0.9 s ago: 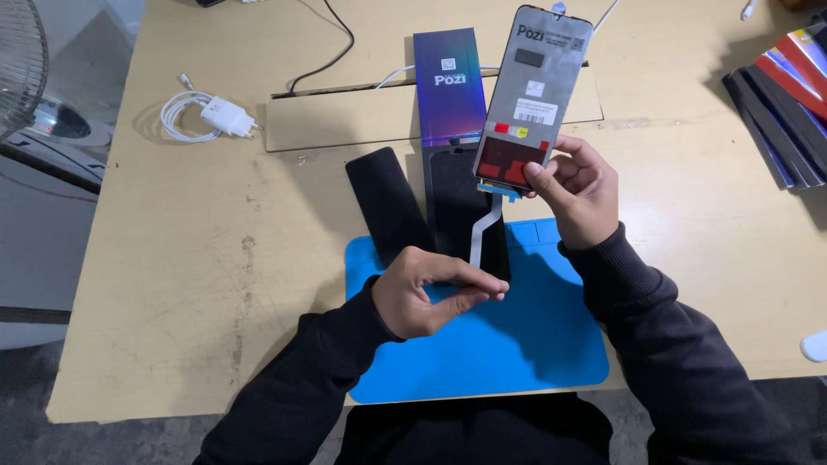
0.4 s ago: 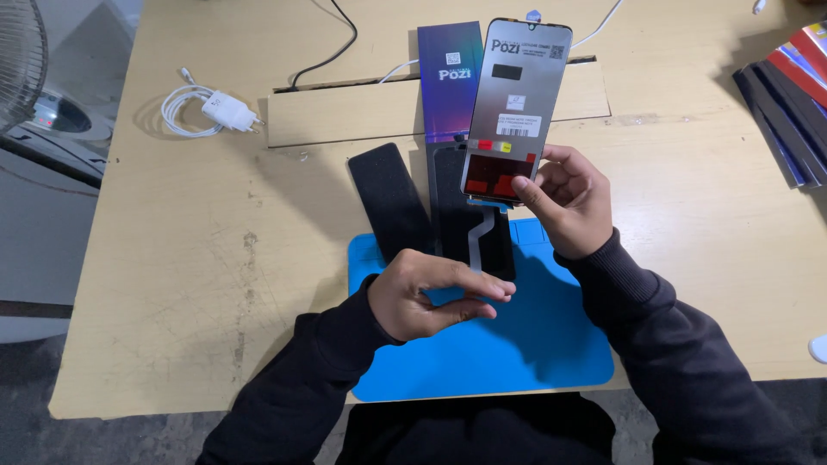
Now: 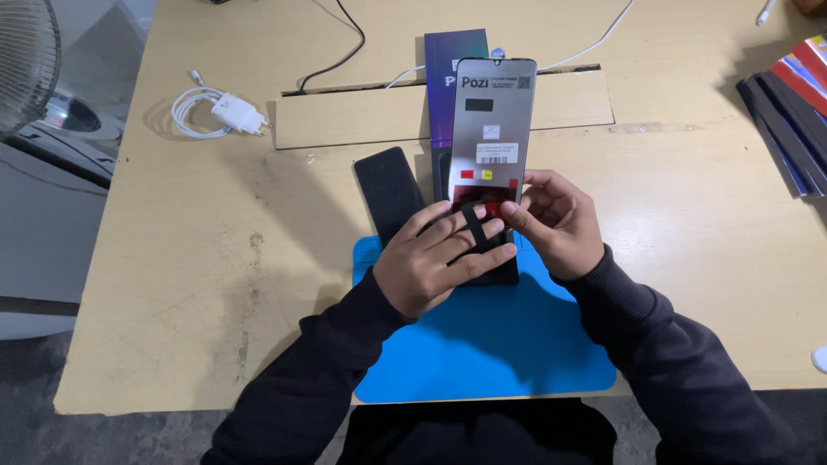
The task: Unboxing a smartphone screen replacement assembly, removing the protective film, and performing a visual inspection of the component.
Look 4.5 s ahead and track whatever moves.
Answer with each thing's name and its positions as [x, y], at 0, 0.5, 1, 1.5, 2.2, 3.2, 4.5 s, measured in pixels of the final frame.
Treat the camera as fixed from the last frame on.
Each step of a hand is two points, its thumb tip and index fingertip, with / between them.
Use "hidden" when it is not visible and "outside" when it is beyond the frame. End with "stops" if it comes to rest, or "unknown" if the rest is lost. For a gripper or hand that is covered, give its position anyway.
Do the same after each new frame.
Pozi smartphone screen assembly: [491, 139] [471, 163] [439, 179] [435, 177] [459, 166] [466, 170] [503, 258]
left hand: [479, 251]/[512, 251] [442, 224]/[424, 164] [437, 206]/[422, 171] [440, 212]/[431, 214] [441, 229]/[435, 244] [456, 233]/[461, 231] [486, 281]/[503, 224]
right hand: [505, 205]/[513, 173] [492, 225]/[498, 193] [474, 240]/[485, 189] [493, 243]/[464, 226] [490, 220]/[481, 213] [493, 227]/[472, 209] [509, 214]/[502, 160]

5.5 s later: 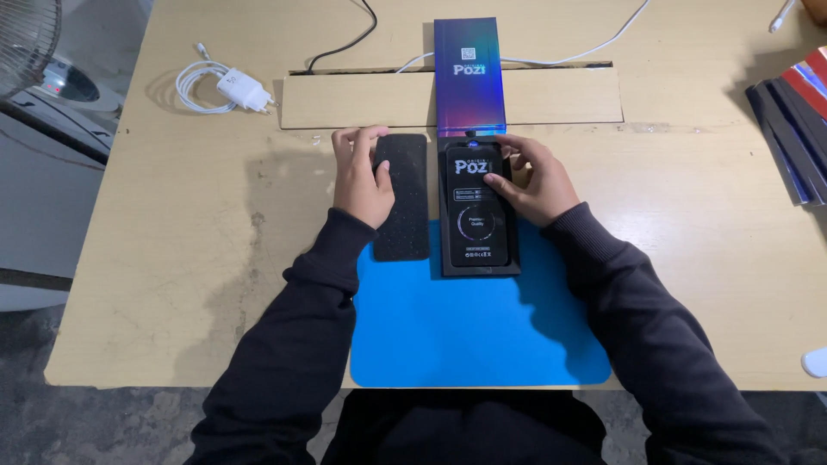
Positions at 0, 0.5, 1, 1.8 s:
Pozi smartphone screen assembly: [477, 207] [485, 221] hidden hidden
black foam pad: [402, 196] [460, 188] [483, 204] [477, 204]
left hand: [384, 167]/[385, 133] [439, 156]/[421, 128] [472, 223]/[481, 191] [415, 163]/[420, 137]
right hand: [488, 181]/[497, 138] [485, 187]/[502, 118] [495, 185]/[507, 135] [510, 144]/[506, 117]

